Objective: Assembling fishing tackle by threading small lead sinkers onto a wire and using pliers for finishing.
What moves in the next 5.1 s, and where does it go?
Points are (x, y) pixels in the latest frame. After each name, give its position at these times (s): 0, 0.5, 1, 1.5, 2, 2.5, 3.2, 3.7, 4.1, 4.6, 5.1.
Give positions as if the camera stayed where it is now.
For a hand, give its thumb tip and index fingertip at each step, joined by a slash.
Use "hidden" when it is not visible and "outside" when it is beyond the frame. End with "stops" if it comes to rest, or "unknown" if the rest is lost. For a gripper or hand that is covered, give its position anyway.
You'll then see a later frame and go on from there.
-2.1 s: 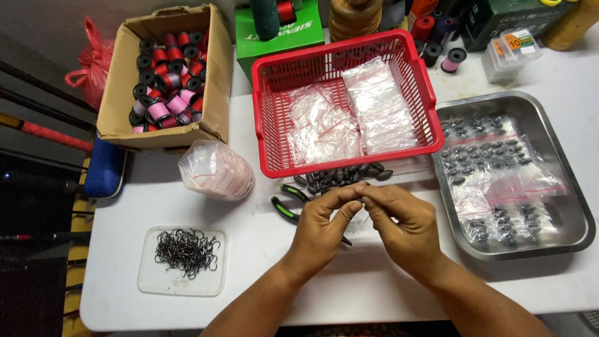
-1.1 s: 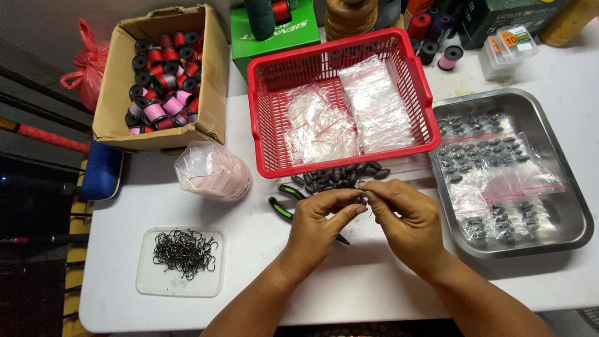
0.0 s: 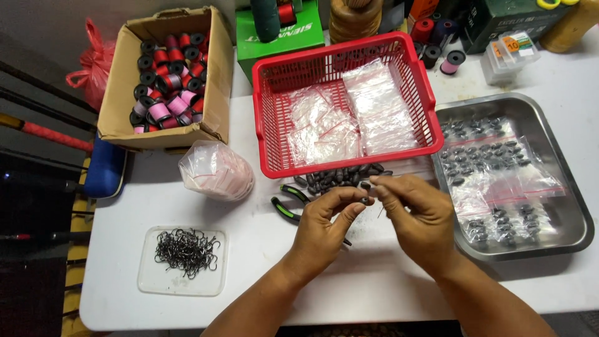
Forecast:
right hand: (378, 184)/(370, 180) (374, 190)/(365, 184) (376, 190)/(367, 185) (371, 194)/(364, 190) (364, 198)/(357, 196) (377, 190)/(370, 188) (379, 190)/(371, 189) (380, 187)/(373, 187) (378, 186)/(370, 185) (374, 191)/(367, 190) (372, 190)/(367, 190)

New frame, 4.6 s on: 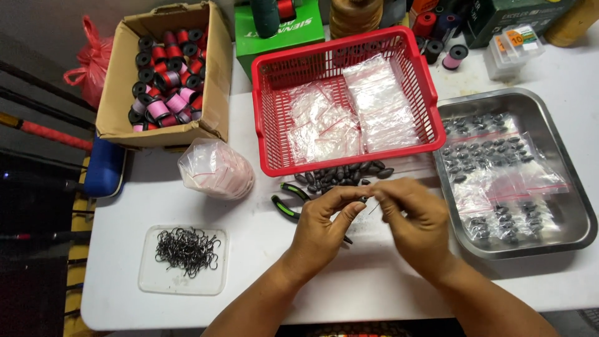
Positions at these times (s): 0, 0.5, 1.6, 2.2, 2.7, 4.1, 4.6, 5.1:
small oval lead sinker: (362, 199) (365, 201) (348, 188) (342, 185) (352, 189) (357, 199) stops
thin metal wire: (373, 208) (380, 211) (511, 168) (456, 177) (387, 174) (366, 198) (368, 194) (373, 215)
left hand: (364, 203)/(373, 193) (366, 198)/(377, 190) (348, 191)/(350, 178) (338, 188)/(343, 181) (356, 198)/(354, 182) (367, 205)/(364, 189) (364, 203)/(367, 189) (359, 202)/(365, 191)
right hand: (375, 188)/(368, 188) (373, 188)/(368, 188) (529, 164)/(529, 164) (468, 175)/(467, 175) (403, 175)/(396, 172) (372, 180)/(362, 178) (373, 182)/(364, 179) (366, 187)/(359, 183)

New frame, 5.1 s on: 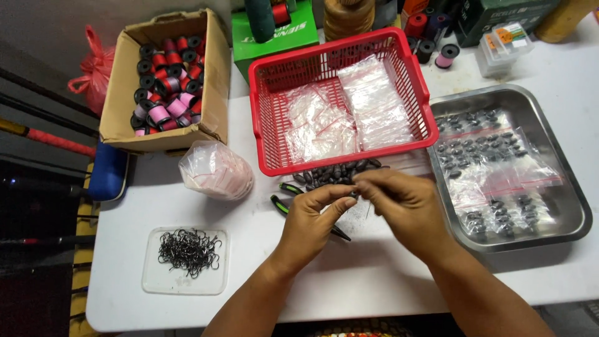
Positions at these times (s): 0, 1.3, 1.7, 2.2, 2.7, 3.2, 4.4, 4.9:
left hand: (354, 198)/(360, 187) (354, 199)/(354, 186) (357, 200)/(353, 190) (360, 201)/(359, 189) (359, 198)/(360, 190) (360, 199)/(368, 191) (364, 207)/(364, 190) (366, 207)/(366, 193)
right hand: (360, 183)/(353, 180) (356, 188)/(353, 187) (353, 186)/(346, 189) (358, 187)/(355, 185) (360, 184)/(358, 189) (367, 177)/(365, 185) (358, 186)/(356, 193) (364, 181)/(363, 188)

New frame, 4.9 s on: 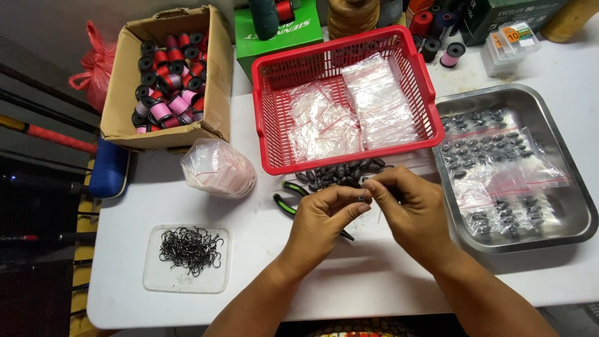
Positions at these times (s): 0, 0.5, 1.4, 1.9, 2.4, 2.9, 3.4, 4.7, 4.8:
left hand: (370, 206)/(371, 192) (366, 202)/(371, 191) (360, 195)/(374, 191) (363, 202)/(368, 185) (361, 199)/(358, 187) (365, 200)/(368, 189) (366, 199)/(372, 192) (365, 203)/(364, 191) (366, 203)/(367, 191)
right hand: (370, 179)/(368, 186) (372, 174)/(370, 185) (368, 174)/(368, 183) (357, 184)/(356, 193) (361, 189)/(356, 188) (361, 190)/(359, 193) (369, 184)/(366, 187) (364, 187)/(362, 190) (371, 182)/(369, 186)

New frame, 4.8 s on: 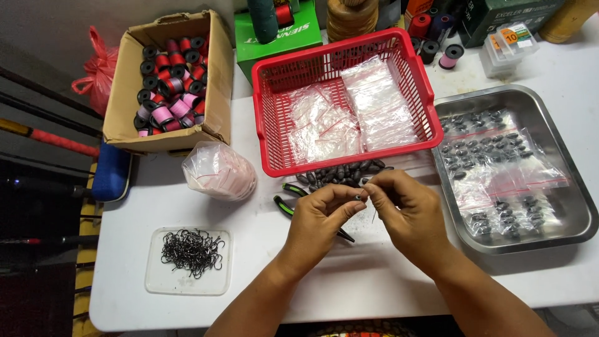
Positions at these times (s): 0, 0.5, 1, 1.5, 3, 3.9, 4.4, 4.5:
small oval lead sinker: (358, 198) (360, 198) (358, 198) (360, 198) (355, 198) (346, 187) (350, 195) (348, 195)
left hand: (365, 204)/(366, 192) (363, 200)/(367, 191) (356, 199)/(366, 195) (367, 206)/(368, 192) (364, 207)/(363, 196) (347, 195)/(350, 179) (356, 199)/(350, 187) (356, 201)/(350, 186)
right hand: (370, 183)/(368, 187) (366, 187)/(364, 190) (361, 190)/(360, 192) (376, 180)/(374, 184) (360, 186)/(358, 190) (454, 121)/(456, 130) (419, 125)/(428, 127) (415, 131)/(424, 132)

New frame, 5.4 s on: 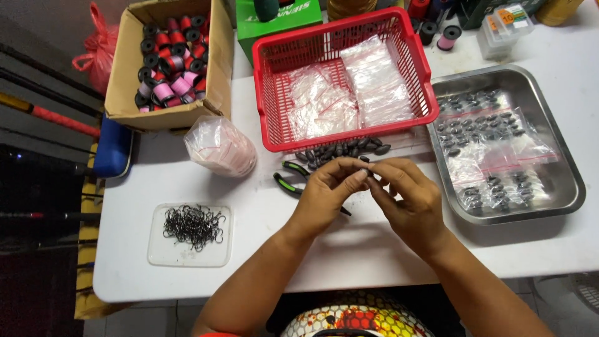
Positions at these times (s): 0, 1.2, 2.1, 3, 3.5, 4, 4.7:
small oval lead sinker: (369, 174) (338, 199) hidden hidden hidden (362, 171) (373, 170)
left hand: (365, 173)/(367, 162) (303, 179)/(308, 169) (302, 179)/(307, 171) (303, 181)/(309, 171) (304, 181)/(309, 170) (307, 177)/(312, 161) (344, 197)/(355, 177)
right hand: (370, 178)/(369, 168) (343, 200)/(335, 192) (326, 199)/(326, 202) (330, 193)/(320, 197) (333, 196)/(327, 204) (367, 169)/(359, 170) (378, 168)/(371, 168)

